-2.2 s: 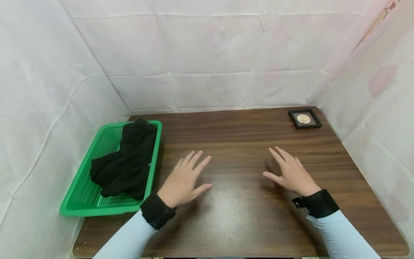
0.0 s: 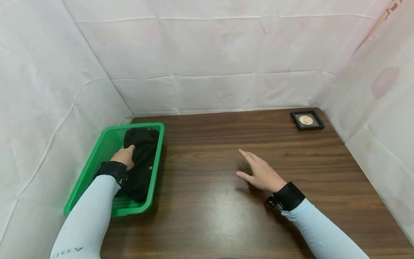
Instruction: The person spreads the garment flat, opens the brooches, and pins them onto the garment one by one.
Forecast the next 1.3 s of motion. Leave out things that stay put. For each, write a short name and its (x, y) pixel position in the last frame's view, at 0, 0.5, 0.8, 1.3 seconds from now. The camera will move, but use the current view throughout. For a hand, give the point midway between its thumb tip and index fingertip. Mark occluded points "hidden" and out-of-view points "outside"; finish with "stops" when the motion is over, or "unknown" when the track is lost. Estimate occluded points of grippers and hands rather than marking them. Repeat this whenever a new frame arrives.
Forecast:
black button-up shirt: (138, 164) (134, 162) (133, 160) (135, 148)
left hand: (130, 154) (121, 146) (116, 140) (109, 120)

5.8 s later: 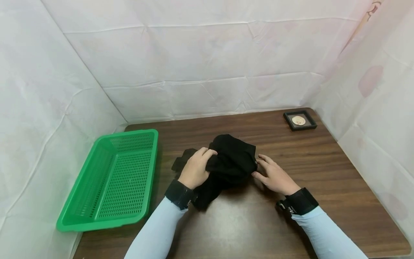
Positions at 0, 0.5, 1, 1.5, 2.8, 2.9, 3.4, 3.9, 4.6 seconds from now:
black button-up shirt: (221, 167) (222, 172) (221, 172) (218, 173) (223, 176) (223, 176) (223, 172) (225, 169) (221, 164)
left hand: (210, 161) (216, 177) (210, 172) (197, 153) (208, 166) (207, 165) (211, 156) (220, 150) (223, 179)
right hand: (254, 167) (257, 168) (265, 162) (258, 159) unknown

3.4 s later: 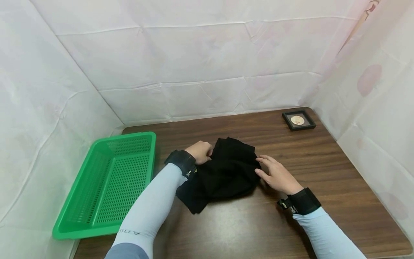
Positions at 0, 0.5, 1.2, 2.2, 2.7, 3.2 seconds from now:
left hand: (209, 159) (218, 152) (221, 182) (189, 173) (193, 173) unknown
right hand: (256, 166) (257, 166) (261, 165) (211, 172) (220, 162) unknown

